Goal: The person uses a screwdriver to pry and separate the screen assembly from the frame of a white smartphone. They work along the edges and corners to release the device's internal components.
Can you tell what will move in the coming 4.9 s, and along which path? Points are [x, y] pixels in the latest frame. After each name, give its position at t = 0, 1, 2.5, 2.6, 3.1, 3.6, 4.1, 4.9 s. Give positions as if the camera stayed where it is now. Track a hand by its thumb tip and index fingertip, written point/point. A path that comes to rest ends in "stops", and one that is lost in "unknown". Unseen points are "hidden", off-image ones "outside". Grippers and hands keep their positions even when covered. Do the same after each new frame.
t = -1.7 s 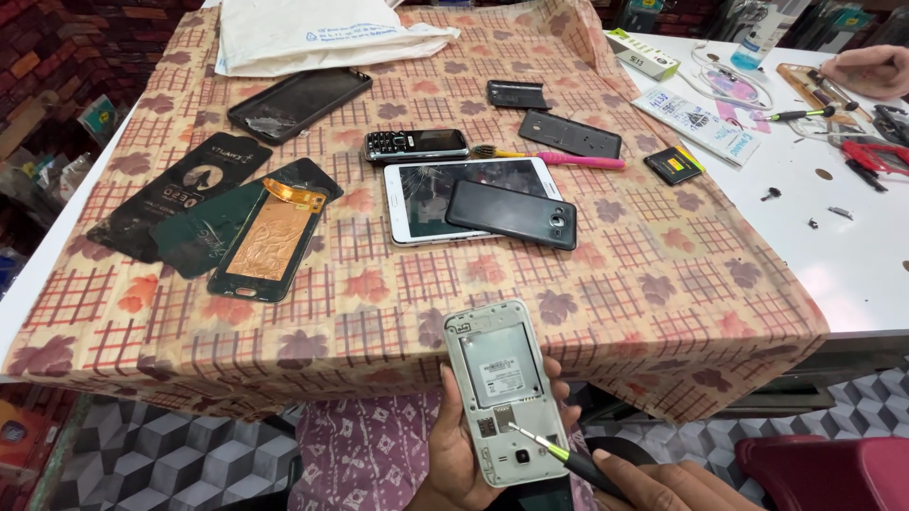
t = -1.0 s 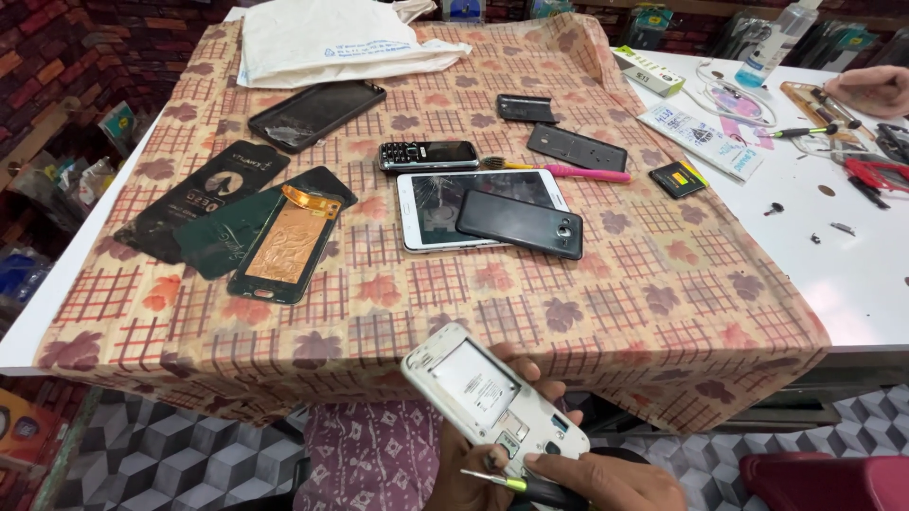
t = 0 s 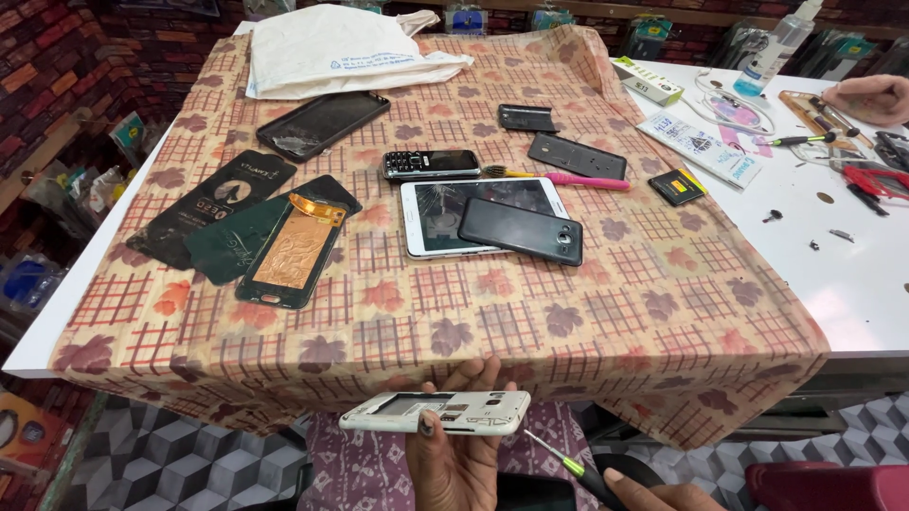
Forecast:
white smartphone: [435, 413] [487, 427] [458, 422] [454, 421] [455, 419] [469, 414] [471, 419] [475, 427]
green and black screwdriver: [592, 481] [571, 462] [599, 458] [598, 453] [579, 456] [604, 452] [590, 449] [587, 426]
left hand: [436, 404]/[436, 376] [498, 412]/[482, 390] [476, 404]/[464, 390] [472, 406]/[458, 386] [481, 401]/[450, 383] [496, 405]/[468, 389] [478, 409]/[473, 393] [419, 421]/[479, 411]
right hand: [611, 498]/[621, 479] [565, 477]/[570, 450] [611, 468]/[588, 427] [620, 458]/[588, 419] [591, 470]/[579, 433] [619, 459]/[593, 429] [567, 470]/[576, 425] [559, 455]/[556, 438]

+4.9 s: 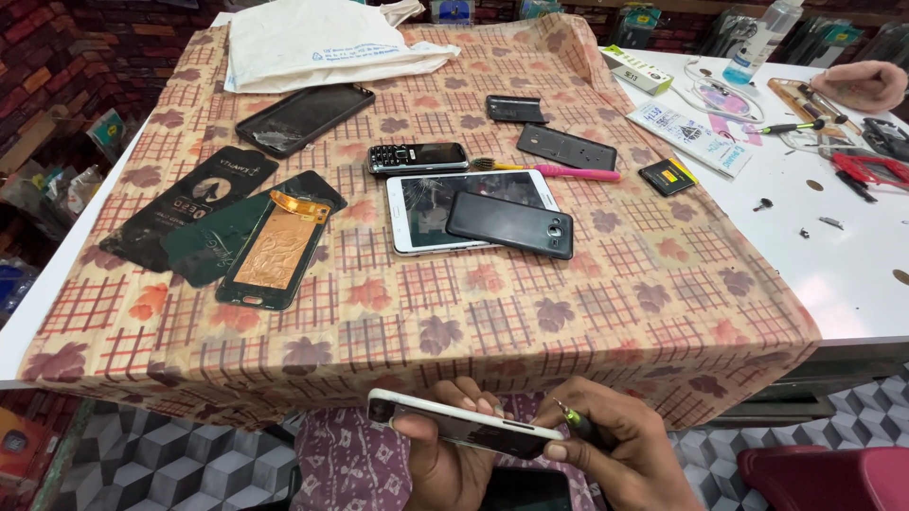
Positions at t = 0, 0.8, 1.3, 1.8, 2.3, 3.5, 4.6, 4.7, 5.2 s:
white smartphone: [463, 424] [456, 407] [441, 414] [432, 406] [438, 400] [469, 407] stops
green and black screwdriver: [575, 420] [561, 436] [584, 468] [582, 483] [547, 463] [545, 468] [556, 479] [556, 479] [542, 461]
left hand: [406, 419]/[466, 408] [465, 400]/[439, 371] [441, 418]/[430, 372] [412, 394]/[430, 380] [415, 386]/[446, 364] [428, 391]/[489, 373] [409, 397]/[491, 368] [410, 397]/[493, 368] [413, 397]/[484, 371]
right hand: [548, 450]/[545, 432] [552, 444]/[544, 405] [617, 461]/[590, 452] [600, 482]/[595, 450] [548, 471]/[557, 449] [548, 472]/[551, 449] [570, 476]/[547, 432] [571, 472]/[547, 431] [542, 465]/[542, 423]

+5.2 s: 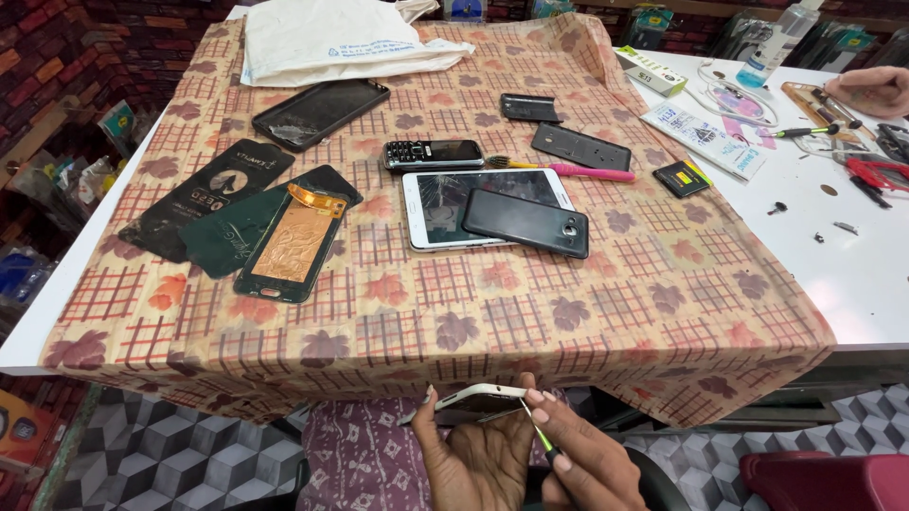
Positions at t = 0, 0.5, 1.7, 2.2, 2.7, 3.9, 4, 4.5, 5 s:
green and black screwdriver: [554, 457] [613, 452] [622, 444] [586, 463] [554, 458] [553, 453] [555, 458] [607, 414] [619, 385]
left hand: [425, 392]/[495, 368] [416, 396]/[502, 372] [416, 395]/[493, 367] [414, 395]/[494, 365] [417, 395]/[497, 373] [418, 388]/[502, 362] [418, 389]/[500, 358] [412, 382]/[484, 359] [434, 373]/[506, 359]
right hand: [554, 462]/[554, 419] [607, 456]/[609, 431] [609, 447]/[595, 417] [585, 468]/[592, 450] [555, 455]/[558, 426] [538, 474]/[560, 452] [540, 470]/[566, 456] [576, 412]/[575, 390] [606, 387]/[593, 376]

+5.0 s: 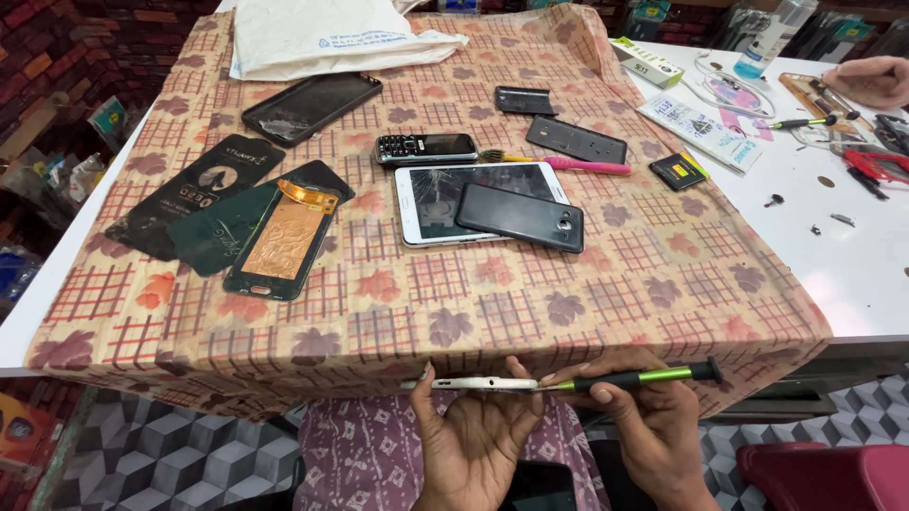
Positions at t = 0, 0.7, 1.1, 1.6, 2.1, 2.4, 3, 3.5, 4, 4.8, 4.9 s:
white smartphone: [473, 385] [468, 388] [463, 388] [465, 392] [460, 392] [460, 392] [466, 393] [461, 392] [465, 404] [462, 397] [463, 395]
green and black screwdriver: [614, 380] [564, 441] [566, 463] [551, 450] [538, 460] [557, 448] [553, 451] [540, 460] [621, 443] [557, 456] [553, 456]
left hand: [427, 370]/[500, 355] [418, 372]/[489, 348] [415, 371]/[487, 348] [418, 378]/[489, 355] [408, 381]/[480, 353] [411, 375]/[479, 363] [413, 379]/[485, 350] [405, 380]/[484, 356] [406, 391]/[478, 359] [399, 382]/[471, 350] [399, 383]/[474, 349]
right hand: [600, 382]/[587, 372] [553, 450]/[573, 429] [564, 488]/[579, 452] [539, 476]/[563, 446] [528, 473]/[539, 442] [545, 477]/[556, 436] [555, 465]/[564, 435] [536, 461]/[541, 427] [613, 443]/[600, 410] [553, 487]/[570, 443] [542, 481]/[559, 444]

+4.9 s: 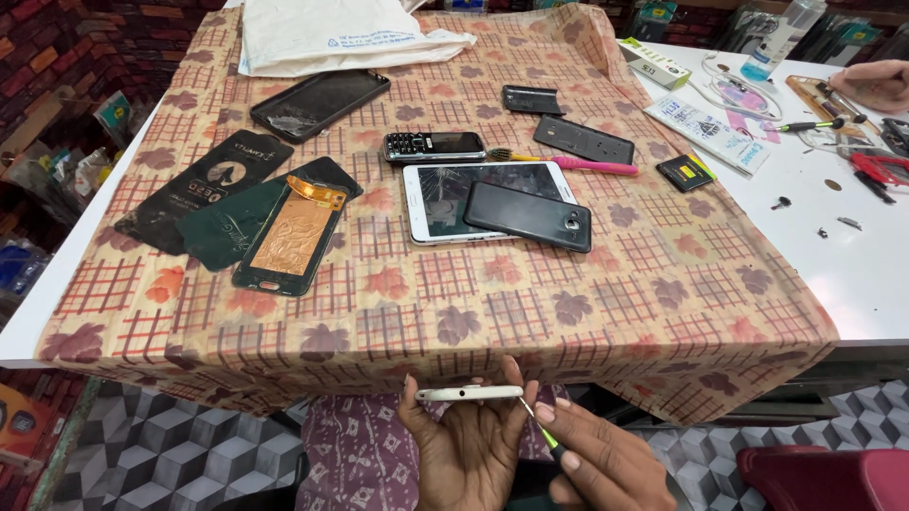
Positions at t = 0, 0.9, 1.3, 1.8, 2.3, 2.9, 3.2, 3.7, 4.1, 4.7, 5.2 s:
green and black screwdriver: [560, 454] [597, 386] [552, 451] [547, 454] [533, 453] [608, 403] [600, 459] [559, 446] [537, 437] [542, 441] [567, 446]
left hand: [405, 380]/[480, 347] [405, 377]/[479, 349] [402, 381]/[477, 348] [407, 379]/[496, 357] [408, 380]/[481, 346] [421, 369]/[497, 356] [421, 371]/[496, 354] [420, 372]/[496, 355] [418, 374]/[489, 353] [423, 374]/[498, 356] [433, 373]/[510, 357]
right hand: [548, 479]/[565, 442] [599, 388]/[579, 378] [544, 455]/[545, 424] [530, 474]/[549, 448] [521, 456]/[534, 422] [585, 405]/[582, 387] [575, 449]/[582, 420] [545, 453]/[567, 435] [526, 449]/[543, 433] [528, 449]/[547, 427] [533, 433]/[552, 411]

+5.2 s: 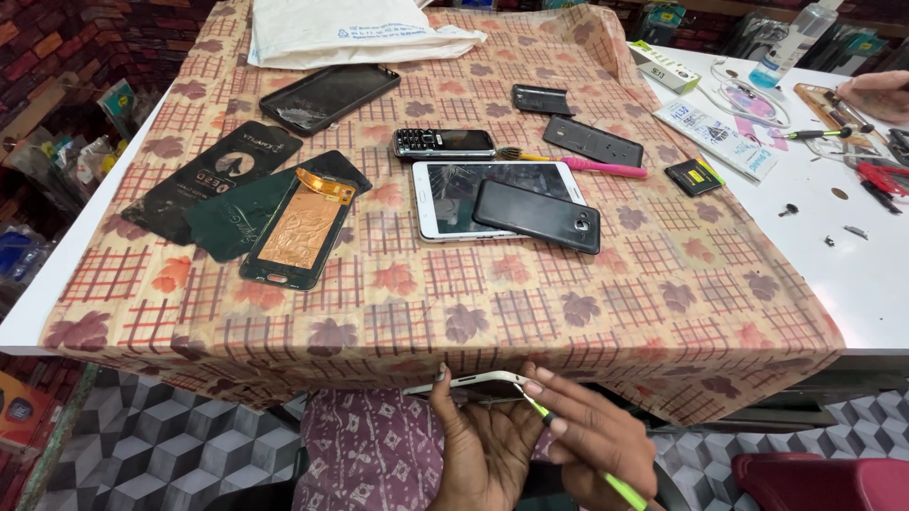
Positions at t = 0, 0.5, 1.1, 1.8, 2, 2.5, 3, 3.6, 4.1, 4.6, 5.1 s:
white smartphone: [472, 383] [474, 381] [471, 385] [464, 381] [469, 382] [470, 379] [471, 387] [504, 388] [576, 401] [595, 436] [582, 441]
green and black screwdriver: [575, 447] [608, 394] [602, 377] [597, 404] [581, 449] [554, 439] [579, 453] [658, 460] [773, 477] [765, 441] [701, 388]
left hand: [438, 370]/[515, 357] [447, 370]/[512, 361] [450, 369]/[509, 359] [444, 365]/[499, 350] [442, 364]/[494, 353] [437, 363]/[497, 353] [446, 374]/[505, 360] [456, 373]/[526, 364] [513, 379]/[546, 369] [551, 432]/[605, 457] [545, 413]/[595, 414]
right hand: [541, 434]/[561, 412] [592, 395]/[587, 380] [586, 380]/[579, 367] [574, 407]/[571, 387] [542, 442]/[560, 412] [539, 456]/[558, 431] [563, 445]/[578, 429] [596, 424]/[594, 407] [692, 432]/[685, 416] [674, 403]/[674, 388] [632, 387]/[620, 379]

